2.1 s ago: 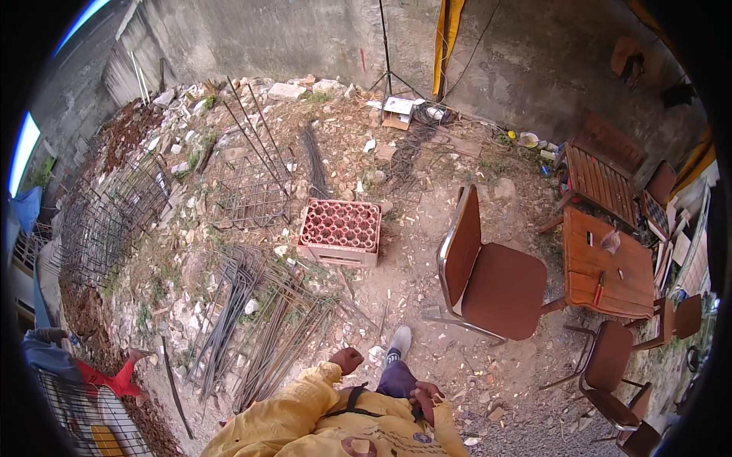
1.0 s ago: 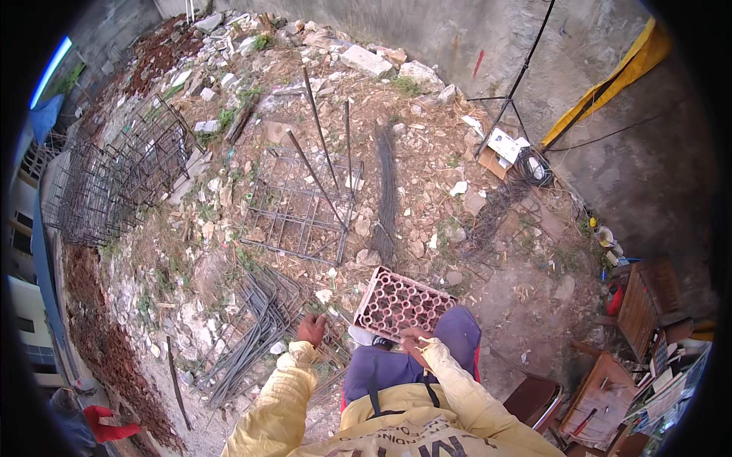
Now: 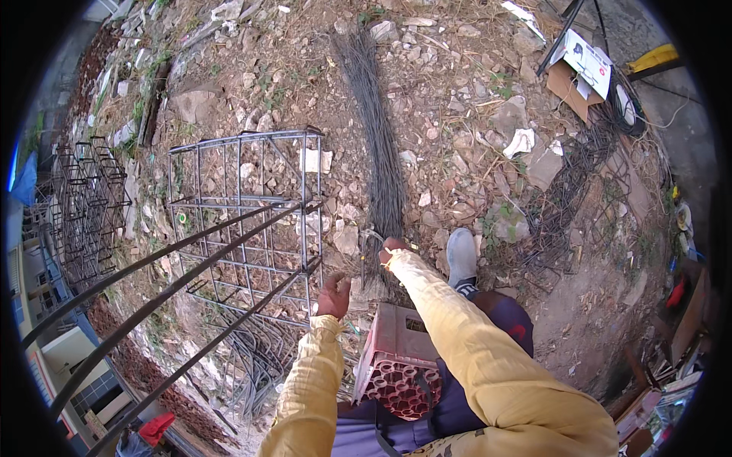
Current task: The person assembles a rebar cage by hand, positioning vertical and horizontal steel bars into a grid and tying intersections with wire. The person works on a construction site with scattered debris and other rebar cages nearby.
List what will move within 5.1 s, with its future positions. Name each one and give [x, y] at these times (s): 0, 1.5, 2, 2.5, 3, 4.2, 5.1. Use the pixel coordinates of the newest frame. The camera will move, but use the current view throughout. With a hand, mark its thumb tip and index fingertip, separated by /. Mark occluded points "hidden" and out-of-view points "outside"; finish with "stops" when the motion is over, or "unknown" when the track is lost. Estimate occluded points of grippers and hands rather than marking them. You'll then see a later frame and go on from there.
metal tying pliers: [376, 239] [458, 186] [463, 196] [469, 206] [475, 219] hidden [592, 212]
left hand: [347, 281]/[339, 274] [425, 190]/[416, 194] [399, 195]/[384, 196] [437, 193]/[433, 193] [428, 257]/[423, 253] [344, 352]/[327, 344] [361, 401]/[347, 403]
right hand: [382, 254]/[385, 252] [463, 198]/[455, 182] [568, 244]/[554, 249] [595, 216]/[586, 216] [475, 230]/[467, 217] [568, 217]/[564, 198] [587, 225]/[586, 216]

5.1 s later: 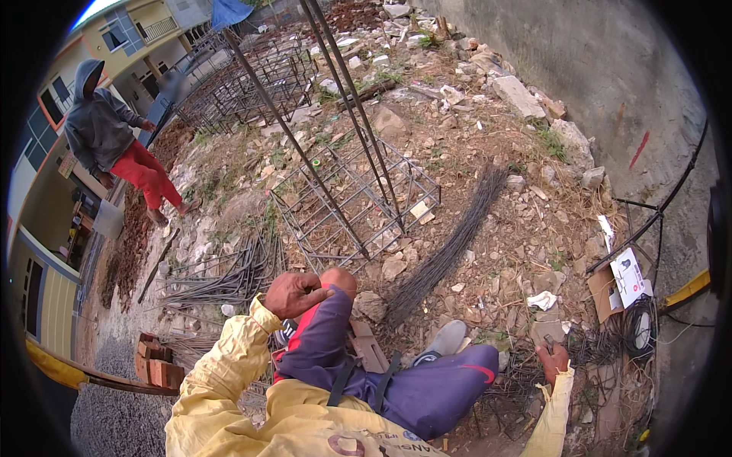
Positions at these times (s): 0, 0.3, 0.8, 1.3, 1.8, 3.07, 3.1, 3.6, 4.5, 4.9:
metal tying pliers: [549, 344] [569, 329] [424, 300] [367, 315] [391, 305] [343, 246] [341, 247] [339, 252] [344, 249] [325, 256]
left hand: [329, 297]/[313, 295] [369, 300]/[363, 296] [368, 333]/[363, 333] [349, 318]/[352, 316] [270, 269]/[273, 260] [321, 263]/[325, 263] stops
right hand: [540, 349]/[542, 348] [567, 325]/[572, 318] [412, 303]/[419, 292] [360, 323]/[365, 313] [384, 310]/[389, 307] [341, 256]/[343, 256] [339, 256]/[341, 255] [337, 254]/[340, 254] [347, 250]/[345, 249] [328, 256]/[327, 256]

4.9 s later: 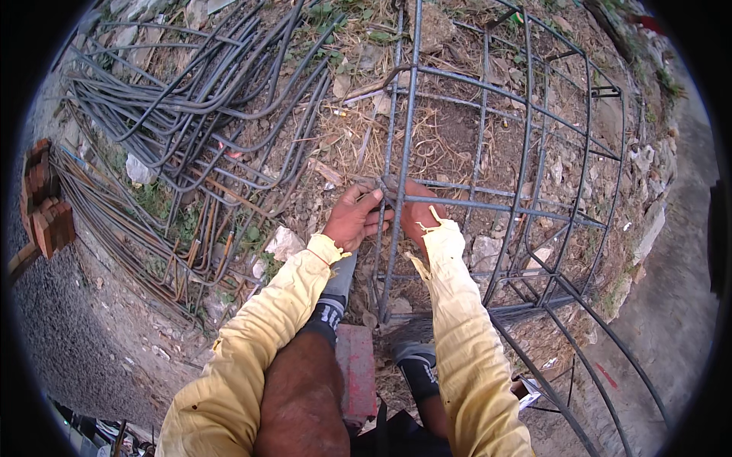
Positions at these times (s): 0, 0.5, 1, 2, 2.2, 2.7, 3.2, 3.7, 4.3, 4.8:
metal tying pliers: [392, 185] [430, 189] [423, 187] [411, 189] [414, 190] [414, 189] [411, 178] [403, 180] [406, 180] [409, 183]
thin strand of tie wire: hidden hidden hidden [383, 193] [385, 195] [383, 192] [375, 178] [374, 167] [365, 186] [373, 197]
left hand: [378, 192]/[378, 195] [370, 190]/[372, 195] [361, 194]/[362, 197] [381, 199]/[379, 202] [389, 198]/[382, 201] [384, 196]/[374, 195] [368, 164]/[363, 154] [373, 154]/[366, 151] [355, 192]/[357, 186] [368, 201]/[370, 198]
right hand: [398, 196]/[394, 187] [410, 200]/[408, 201] [401, 195]/[398, 191] [393, 205]/[390, 194] [392, 201]/[386, 192] [393, 197]/[389, 195] [395, 176]/[396, 178] [383, 189]/[388, 184] [391, 189]/[394, 190] [390, 191]/[392, 192]

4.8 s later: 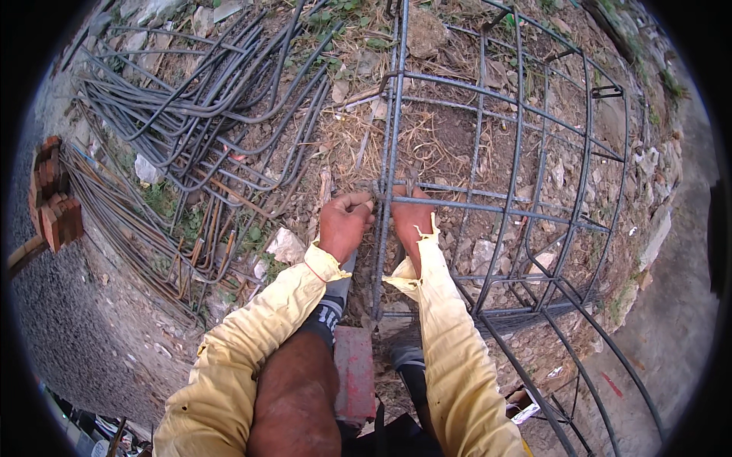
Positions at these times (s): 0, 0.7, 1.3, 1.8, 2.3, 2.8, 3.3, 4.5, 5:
metal tying pliers: [409, 186] [411, 188] [411, 187] [403, 189] [406, 191] [420, 189] [425, 184] [429, 188] [429, 189]
thin strand of tie wire: [373, 200] [371, 200] [372, 200] [369, 198] [359, 182] [370, 174] [362, 206] [374, 198] [373, 197]
left hand: [368, 203]/[370, 201] [360, 207]/[360, 203] [362, 207]/[364, 203] [357, 200]/[360, 197] [343, 180]/[344, 176] [351, 155]/[346, 151] [343, 206]/[347, 197] [371, 204]/[373, 204] [375, 209]/[379, 205]
right hand: [390, 194]/[392, 195] [388, 196]/[392, 195] [402, 191]/[406, 192] [391, 194]/[400, 194] [398, 201]/[406, 201] [408, 202]/[414, 200] [417, 194]/[420, 195] [411, 196]/[411, 205] [410, 199]/[410, 204]

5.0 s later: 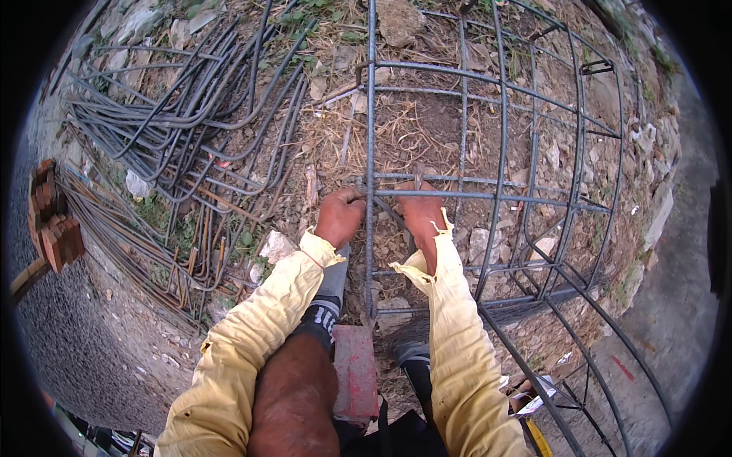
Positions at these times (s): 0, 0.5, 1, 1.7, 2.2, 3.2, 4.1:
metal tying pliers: [419, 179] [420, 179] [420, 178] [396, 205] [405, 195] [404, 198] [402, 179]
left hand: [365, 204]/[370, 200] [371, 200]/[375, 196] [370, 182]/[372, 193] [372, 184]/[374, 187] [371, 186]/[373, 192] [364, 194]/[365, 194] [356, 187]/[357, 190]
right hand: [400, 191]/[401, 196] [397, 192]/[401, 194] [400, 190]/[400, 195] [381, 213]/[385, 213] [391, 204]/[394, 207] [390, 208]/[392, 209] [397, 192]/[406, 188]

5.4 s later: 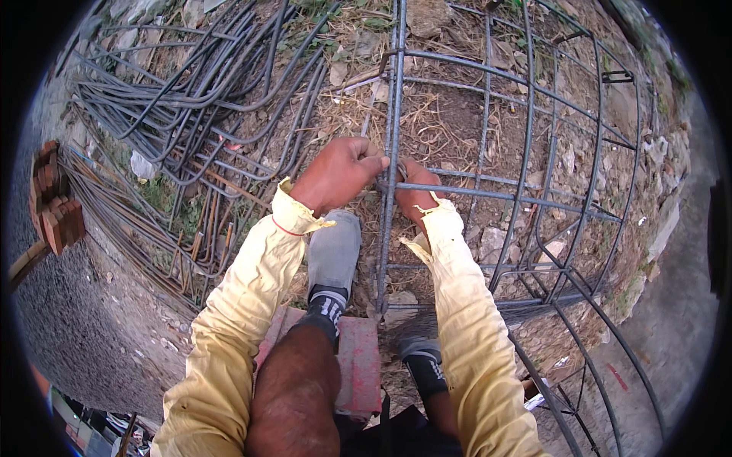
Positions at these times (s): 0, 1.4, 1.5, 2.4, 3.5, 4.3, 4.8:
metal tying pliers: [401, 170] [401, 173] [401, 173] [402, 176] [419, 176] [418, 172] [431, 174]
thin strand of tie wire: [384, 169] [373, 171] [371, 169] [363, 186] [384, 188] [372, 181] [378, 177]
left hand: [382, 161]/[374, 170] [361, 144]/[356, 152] [359, 142]/[354, 154] [340, 198]/[346, 189] [398, 202]/[401, 199] [381, 190]/[380, 187] [385, 185]/[388, 183]
right hand: [395, 177]/[396, 166] [390, 196]/[403, 176] [390, 195]/[406, 174] [390, 193]/[399, 177] [402, 196]/[409, 171] [397, 179]/[408, 182] [408, 177]/[421, 179]

